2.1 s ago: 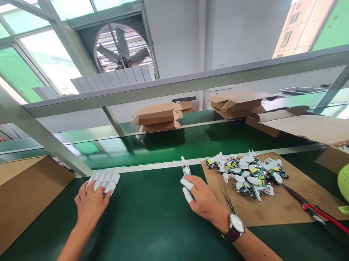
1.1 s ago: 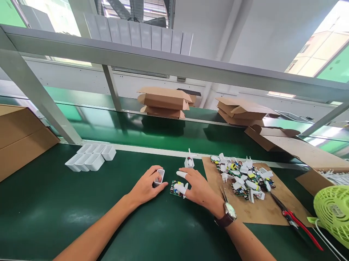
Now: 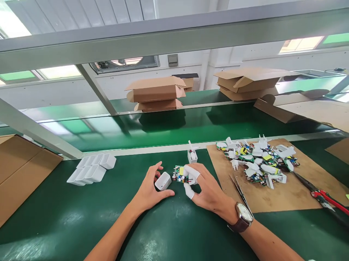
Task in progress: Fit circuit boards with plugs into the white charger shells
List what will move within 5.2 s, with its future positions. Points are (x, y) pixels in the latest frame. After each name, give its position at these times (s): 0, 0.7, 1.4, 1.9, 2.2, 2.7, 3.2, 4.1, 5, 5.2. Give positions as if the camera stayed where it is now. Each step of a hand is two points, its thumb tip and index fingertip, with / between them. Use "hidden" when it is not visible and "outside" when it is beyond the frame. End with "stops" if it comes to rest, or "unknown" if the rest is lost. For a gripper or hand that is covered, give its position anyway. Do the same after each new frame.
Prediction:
white charger shell: (162, 181) (164, 184) (166, 185) (167, 185) (167, 185) (167, 185) (168, 184) (172, 185) (178, 185) (177, 185)
circuit board with plug: (182, 175) (175, 184) (175, 185) (175, 184) (175, 184) (175, 185) (175, 184) (175, 183) (173, 178) (170, 179)
left hand: (146, 186)/(137, 160) (144, 181)/(144, 171) (147, 183)/(147, 170) (148, 183)/(147, 171) (148, 182)/(147, 171) (148, 183)/(147, 171) (149, 184)/(147, 170) (151, 186)/(151, 171) (146, 183)/(139, 160) (145, 182)/(139, 161)
right hand: (166, 178)/(159, 164) (160, 191)/(151, 178) (161, 190)/(150, 178) (161, 191)/(151, 179) (161, 191)/(149, 179) (162, 192)/(150, 179) (161, 189)/(151, 176) (165, 181)/(155, 173) (161, 186)/(153, 184) (160, 188)/(153, 187)

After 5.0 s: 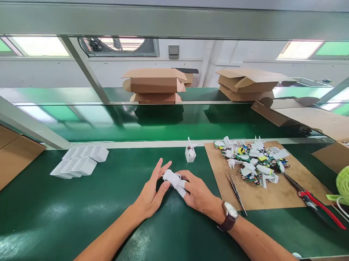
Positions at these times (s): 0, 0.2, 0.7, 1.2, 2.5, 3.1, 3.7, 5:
white charger shell: (176, 183) (174, 182) (170, 182) (176, 185) (171, 179) (184, 157) stops
circuit board with plug: (171, 176) (168, 176) (165, 176) (176, 171) (180, 166) (185, 149) (185, 146) (185, 146)
white charger shell: (100, 154) (100, 154) (100, 154) (100, 154) (100, 154) (100, 154) (102, 157) (163, 170)
left hand: (141, 179)/(135, 156) (141, 179)/(136, 156) (136, 172)/(136, 161) (147, 184)/(140, 163) (143, 179)/(138, 161) (153, 155)/(151, 140) (77, 150)/(75, 152) (140, 172)/(139, 171)
right hand: (157, 182)/(148, 180) (155, 184)/(148, 184) (152, 186)/(145, 180) (153, 174)/(145, 172) (155, 171)/(147, 168) (165, 155)/(165, 147) (161, 168)/(156, 154) (164, 168)/(162, 164)

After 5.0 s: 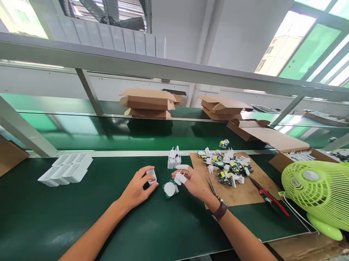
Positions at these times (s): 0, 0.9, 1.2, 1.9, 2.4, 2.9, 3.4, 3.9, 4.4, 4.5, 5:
white charger shell: (151, 176) (149, 172) (149, 175) (152, 176) (154, 180) (154, 183) (154, 182) (154, 183) (157, 186) (161, 187) (161, 181)
circuit board with plug: (171, 188) (162, 190) (164, 193) (165, 189) (163, 177) (161, 180) (161, 180) (161, 181) (163, 184) (166, 187) (156, 178)
left hand: (130, 179)/(129, 179) (130, 180)/(129, 180) (129, 181)/(128, 181) (131, 185)/(128, 166) (132, 186)/(132, 167) (130, 186)/(134, 169) (131, 186)/(135, 169) (132, 186)/(135, 169) (136, 192)/(139, 173) (136, 195)/(140, 174) (136, 185)/(135, 167)
right hand: (152, 173)/(150, 170) (146, 193)/(141, 181) (153, 201)/(143, 184) (153, 193)/(142, 185) (150, 183)/(145, 172) (150, 188)/(142, 176) (150, 185)/(143, 173) (151, 186)/(142, 178) (145, 192)/(141, 178) (145, 192)/(141, 177) (145, 188)/(137, 182)

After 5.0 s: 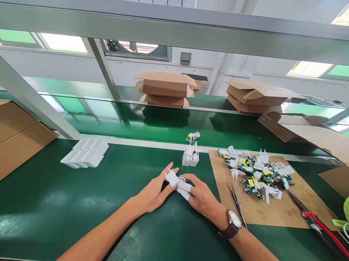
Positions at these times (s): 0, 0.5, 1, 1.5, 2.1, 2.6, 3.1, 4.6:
white charger shell: (178, 183) (178, 184) (177, 184) (176, 188) (178, 190) (177, 188) (171, 163) (180, 160)
circuit board with plug: (172, 178) (174, 176) (171, 181) (182, 179) (179, 178) (180, 176) (174, 157) (179, 151)
left hand: (148, 181)/(149, 161) (148, 186)/(143, 158) (142, 176)/(146, 167) (150, 191)/(145, 162) (154, 194)/(149, 167) (152, 191)/(150, 167) (144, 160)/(139, 143) (134, 176)/(138, 165)
right hand: (158, 186)/(150, 180) (159, 184)/(152, 182) (156, 187)/(150, 180) (156, 183)/(155, 172) (156, 182)/(149, 183) (157, 180)/(150, 180) (171, 164)/(171, 154) (152, 185)/(149, 178)

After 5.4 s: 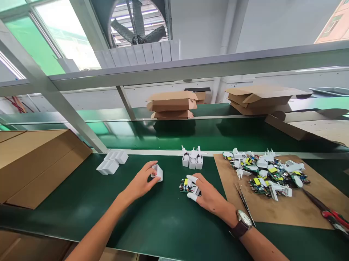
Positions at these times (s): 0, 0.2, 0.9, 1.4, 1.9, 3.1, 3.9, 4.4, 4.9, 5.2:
white charger shell: (157, 173) (172, 173) (170, 173) (175, 179) (176, 176) (177, 178) (178, 184) (173, 179) (173, 176) (175, 176)
circuit board with plug: (187, 186) (189, 187) (187, 188) (187, 187) (184, 184) (183, 187) (183, 192) (181, 188) (178, 180) (177, 181)
left hand: (132, 173)/(130, 175) (147, 178)/(146, 179) (149, 185)/(148, 165) (153, 189)/(151, 170) (151, 183)/(154, 167) (151, 185)/(154, 170) (155, 191)/(159, 174) (154, 189)/(158, 175) (155, 186)/(157, 168) (155, 186)/(151, 164)
right hand: (168, 188)/(161, 177) (168, 190)/(164, 176) (174, 190)/(166, 178) (173, 189)/(165, 181) (171, 188)/(163, 175) (171, 190)/(162, 174) (164, 194)/(160, 177) (167, 189)/(159, 178) (166, 189)/(159, 184) (170, 191)/(161, 190)

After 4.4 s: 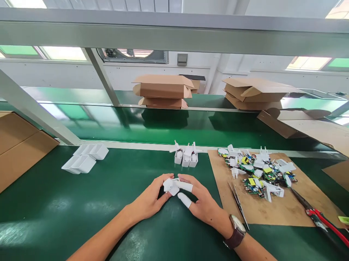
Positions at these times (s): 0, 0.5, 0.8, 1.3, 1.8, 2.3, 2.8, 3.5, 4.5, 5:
white charger shell: (170, 186) (176, 186) (177, 187) (177, 192) (172, 190) (173, 190) (175, 190) (173, 187) (176, 190) (174, 184)
circuit board with plug: (173, 188) (171, 179) (170, 181) (171, 188) (167, 182) (168, 183) (169, 187) (177, 175) (178, 179) (180, 172)
left hand: (144, 188)/(149, 173) (146, 186)/(148, 166) (146, 186)/(142, 161) (149, 197)/(139, 161) (140, 182)/(140, 165) (146, 190)/(137, 161) (148, 194)/(135, 161) (150, 195)/(141, 164) (152, 197)/(146, 170) (150, 194)/(143, 166)
right hand: (159, 189)/(151, 179) (158, 189)/(150, 184) (162, 191)/(152, 191) (161, 193)/(151, 192) (153, 190)/(147, 184) (157, 192)/(149, 189) (160, 192)/(151, 192) (155, 179)/(150, 177) (154, 187)/(147, 184) (158, 180)/(154, 175)

